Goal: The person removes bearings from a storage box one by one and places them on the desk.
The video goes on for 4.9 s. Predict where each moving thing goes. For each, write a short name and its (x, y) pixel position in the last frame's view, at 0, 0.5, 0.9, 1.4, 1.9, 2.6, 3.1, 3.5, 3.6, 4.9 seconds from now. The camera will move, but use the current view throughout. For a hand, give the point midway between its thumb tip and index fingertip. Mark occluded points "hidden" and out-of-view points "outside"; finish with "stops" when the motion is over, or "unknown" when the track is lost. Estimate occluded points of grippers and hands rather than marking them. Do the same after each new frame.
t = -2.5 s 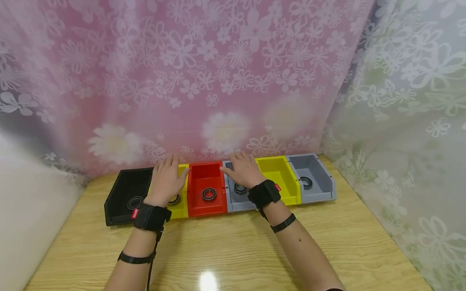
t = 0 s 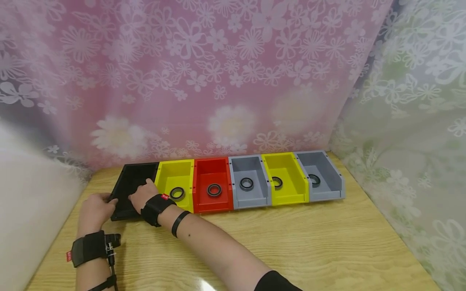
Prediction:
black and silver ring bearing: hidden hidden hidden (135, 197) (120, 200) (132, 239) (135, 244) stops
right hand: (138, 204) (138, 203) (142, 204) (135, 198) (121, 202) (133, 240) (137, 245) (134, 249) (134, 249) (136, 237)

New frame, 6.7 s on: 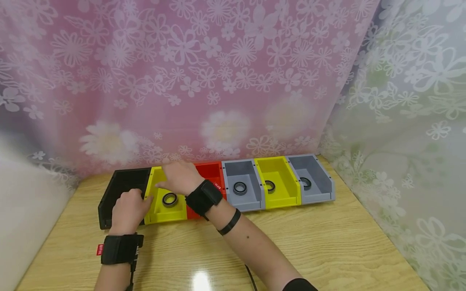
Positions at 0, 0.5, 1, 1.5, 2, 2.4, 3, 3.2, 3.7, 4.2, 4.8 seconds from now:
black and silver ring bearing: (170, 200) (170, 200) (170, 200) hidden hidden hidden hidden hidden hidden hidden (160, 196)
right hand: (163, 177) (168, 187) (167, 199) (166, 205) (167, 207) (170, 206) (170, 206) (169, 206) (168, 205) (165, 202) (161, 200)

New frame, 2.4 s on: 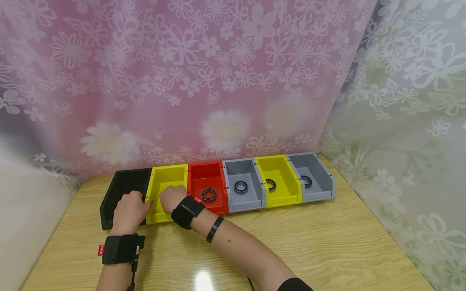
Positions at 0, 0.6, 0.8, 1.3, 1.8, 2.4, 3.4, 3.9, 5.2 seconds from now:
black and silver ring bearing: hidden hidden hidden hidden hidden (161, 196) (162, 214) (165, 235) (167, 250)
right hand: (172, 206) (171, 206) (170, 205) (169, 205) (167, 202) (162, 200) (164, 217) (168, 238) (169, 253)

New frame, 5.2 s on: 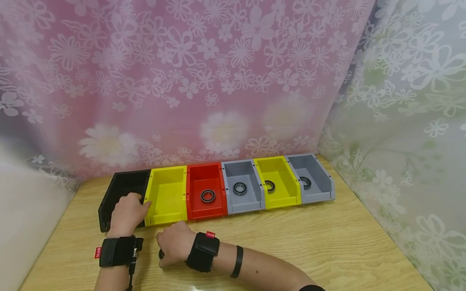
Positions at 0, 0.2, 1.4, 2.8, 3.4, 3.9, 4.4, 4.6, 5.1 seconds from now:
left hand: (149, 201) (149, 201) (149, 203) (151, 204) (151, 205) (155, 192) (178, 189) (184, 192) (191, 201)
right hand: (168, 255) (167, 255) (166, 253) (181, 198) (197, 188) (202, 184) (205, 184) stops

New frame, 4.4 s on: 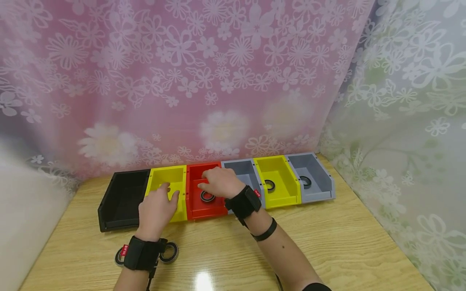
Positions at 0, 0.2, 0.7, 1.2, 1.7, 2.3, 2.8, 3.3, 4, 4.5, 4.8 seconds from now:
left hand: (177, 189) (184, 191) (191, 201) (191, 207) stops
right hand: (205, 184) (206, 184) (207, 186) (205, 187) (200, 193) (204, 195) (205, 198) stops

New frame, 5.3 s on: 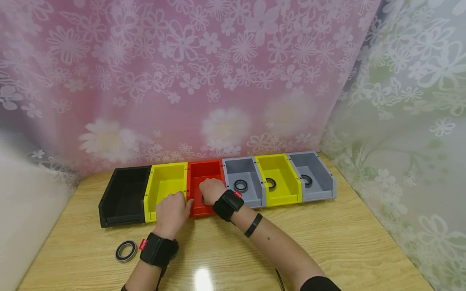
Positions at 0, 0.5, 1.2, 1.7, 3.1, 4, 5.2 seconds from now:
black and silver ring bearing: (208, 195) (205, 193) (205, 194) (207, 214) (209, 236) stops
right hand: (209, 198) (206, 198) (207, 198) (210, 216) (212, 238) (212, 239) (204, 196)

